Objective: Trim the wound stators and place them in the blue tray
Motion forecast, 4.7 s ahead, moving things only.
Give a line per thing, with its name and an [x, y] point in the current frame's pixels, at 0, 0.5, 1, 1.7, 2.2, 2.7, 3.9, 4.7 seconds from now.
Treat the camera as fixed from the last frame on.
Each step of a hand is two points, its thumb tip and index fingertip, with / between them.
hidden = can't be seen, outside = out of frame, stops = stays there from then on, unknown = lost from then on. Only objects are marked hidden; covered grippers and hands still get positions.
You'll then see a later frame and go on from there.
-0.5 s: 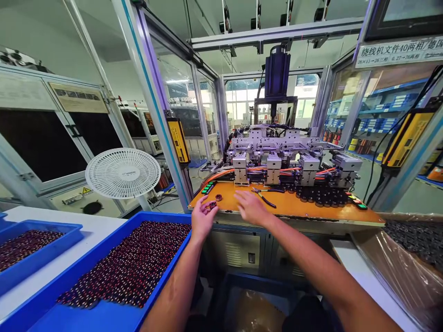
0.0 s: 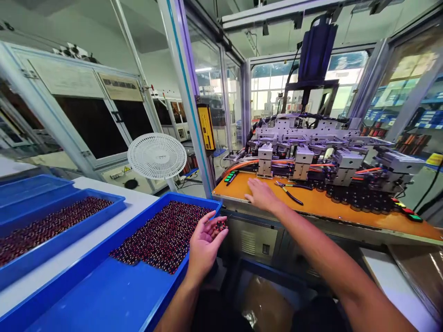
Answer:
red wound ring stator: [218, 228] [258, 285] [280, 300] [280, 302] [281, 310] [285, 317] [284, 331] outside
left hand: [226, 229]/[216, 213] [259, 295]/[250, 259] [278, 314]/[276, 275] [282, 312]/[276, 276] [287, 318]/[286, 296] [290, 323]/[290, 297] outside/[288, 313] outside/[287, 315]
right hand: [246, 195]/[245, 183] [284, 300]/[281, 314] [285, 301]/[292, 299] [291, 290]/[296, 310] [291, 295]/[300, 318] [298, 300]/[309, 319] [290, 315]/outside [293, 322]/outside

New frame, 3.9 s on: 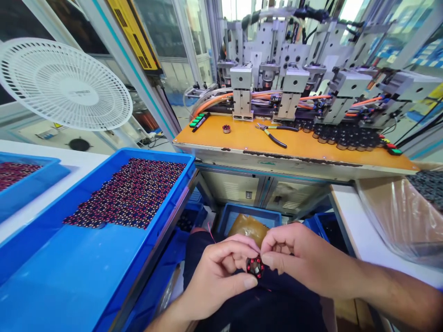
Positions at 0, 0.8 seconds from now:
left hand: [258, 285]/[259, 259] [256, 304]/[257, 262]
right hand: [261, 257]/[268, 272] [263, 263]/[274, 282]

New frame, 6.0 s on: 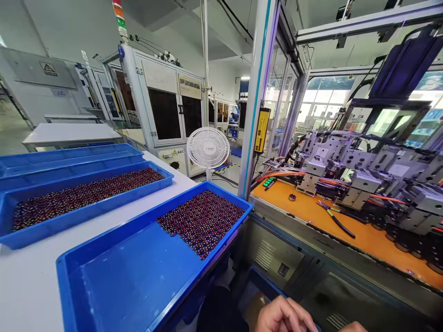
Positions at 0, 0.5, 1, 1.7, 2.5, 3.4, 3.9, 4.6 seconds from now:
red wound ring stator: hidden [305, 324] outside [327, 323] [331, 328] [318, 318] [300, 293] [309, 299]
green and black wire cutters: [335, 216] [335, 216] [335, 216] [335, 216] [335, 216] [335, 216] [336, 218] outside

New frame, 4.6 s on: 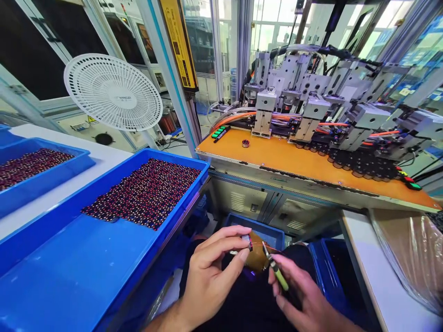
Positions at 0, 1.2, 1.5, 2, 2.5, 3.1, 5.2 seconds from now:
red wound ring stator: [246, 243] [247, 246] [246, 249] [245, 251] [244, 253] [244, 255] [101, 228]
green and black wire cutters: [277, 271] [272, 271] [281, 274] [275, 284] [271, 283] [269, 283] [279, 149]
left hand: [245, 251]/[253, 245] [247, 256]/[255, 249] [243, 262]/[242, 253] [237, 263]/[234, 249] [236, 265]/[238, 257] [236, 266]/[237, 258] [113, 220]/[110, 220]
right hand: [281, 294]/[270, 258] [274, 291]/[263, 257] [281, 302]/[271, 260] [283, 323]/[263, 272] [280, 331]/[264, 271] [276, 325]/[259, 274] [277, 154]/[284, 149]

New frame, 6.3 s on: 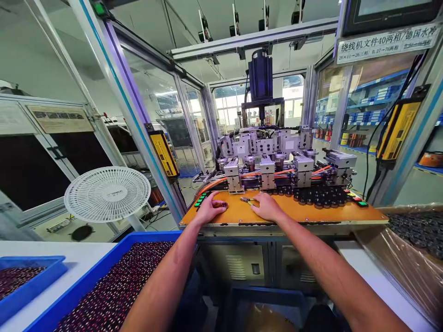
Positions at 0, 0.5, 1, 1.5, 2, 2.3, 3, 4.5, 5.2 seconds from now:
red wound ring stator: [217, 204] [221, 290] [238, 330] outside outside outside outside outside outside
left hand: [227, 205]/[223, 194] [224, 299]/[210, 275] outside/[219, 307] outside/[224, 321] outside/[220, 320] outside outside/[247, 309] outside outside
right hand: [250, 206]/[253, 203] [243, 223]/[243, 222] outside outside outside outside outside outside outside

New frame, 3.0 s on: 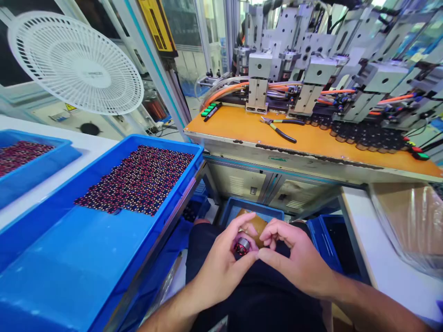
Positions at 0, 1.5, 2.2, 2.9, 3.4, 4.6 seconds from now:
red wound ring stator: [242, 247] [252, 251] [261, 265] [254, 266] [250, 266] [247, 268]
left hand: [259, 250]/[258, 216] [252, 259]/[255, 238] [265, 273]/[270, 257] [255, 281]/[259, 257] [248, 280]/[253, 251] [247, 292]/[252, 254]
right hand: [255, 251]/[261, 247] [268, 250]/[280, 262] [255, 252]/[263, 267] [254, 269]/[269, 264] [252, 246]/[255, 258] [261, 268]/[261, 278]

